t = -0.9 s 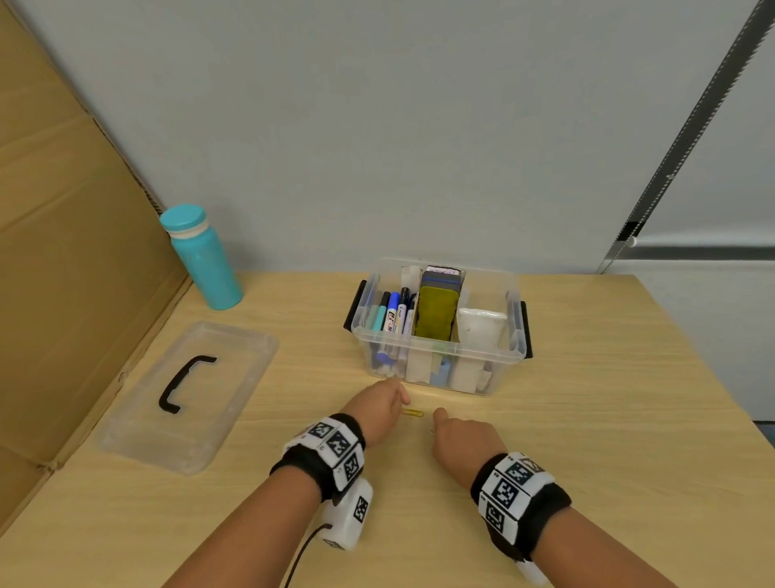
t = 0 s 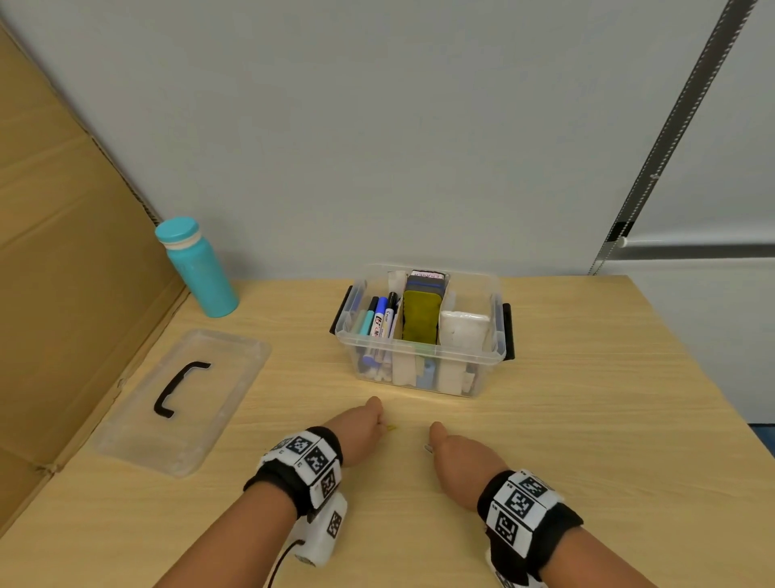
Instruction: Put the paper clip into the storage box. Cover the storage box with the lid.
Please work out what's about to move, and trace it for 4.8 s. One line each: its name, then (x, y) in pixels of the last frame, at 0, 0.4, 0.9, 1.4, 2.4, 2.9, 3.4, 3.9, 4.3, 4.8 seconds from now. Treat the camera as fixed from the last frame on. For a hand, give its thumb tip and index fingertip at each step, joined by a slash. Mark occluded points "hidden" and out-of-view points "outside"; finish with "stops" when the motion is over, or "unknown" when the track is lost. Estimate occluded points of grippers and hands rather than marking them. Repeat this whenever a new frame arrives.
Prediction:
yellow paper clip: (389, 427) (347, 402) (341, 402) (356, 396) hidden hidden hidden hidden hidden hidden
clear plastic lid with black handle: (183, 399) (183, 399) (183, 399) (183, 399) (183, 399) (183, 399) (180, 398) (199, 392) (302, 291) (422, 306)
left hand: (382, 424)/(381, 426) (341, 404)/(341, 411) (335, 402)/(334, 409) (355, 396)/(353, 404) (475, 326)/(474, 332) (223, 402)/(207, 379) (164, 423)/(100, 439) (133, 415)/(93, 406) (244, 321)/(221, 281) (368, 301)/(356, 283)
right hand: (444, 458)/(433, 437) (437, 393)/(438, 405) (453, 332)/(465, 326) (481, 329)/(483, 310) (479, 350)/(490, 314) (374, 369)/(379, 321) (234, 368)/(257, 329) (241, 350)/(271, 339) (372, 291)/(394, 287) (460, 299)/(505, 295)

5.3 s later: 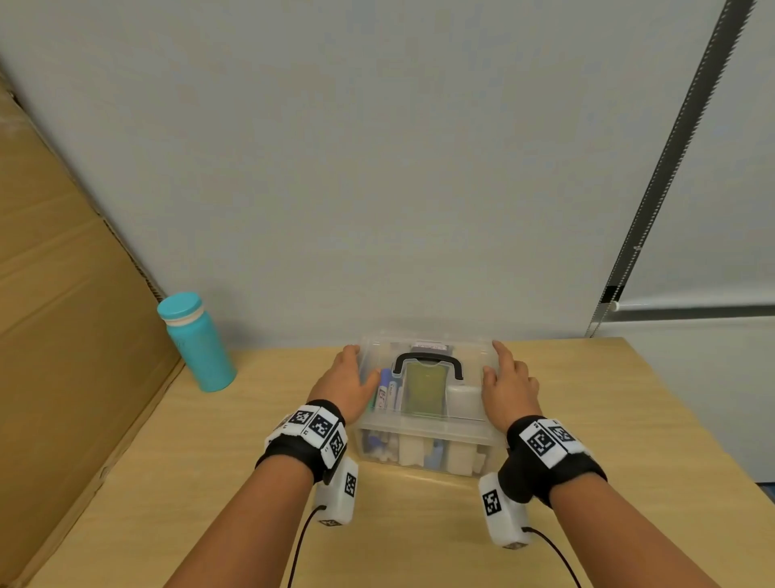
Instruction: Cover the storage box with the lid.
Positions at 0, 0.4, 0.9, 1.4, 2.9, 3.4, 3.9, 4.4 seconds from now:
left hand: (380, 367)/(358, 344) (372, 353)/(357, 349) (373, 349)/(367, 334) (373, 350)/(346, 364) (401, 366)/(375, 333) (436, 400)/(410, 353) (495, 423)/(492, 370) (494, 425)/(483, 372)
right hand: (489, 368)/(496, 342) (457, 367)/(495, 343) (451, 364)/(494, 341) (449, 365)/(496, 335) (446, 367)/(501, 336) (444, 371)/(507, 359) (472, 379)/(492, 370) (472, 378)/(501, 368)

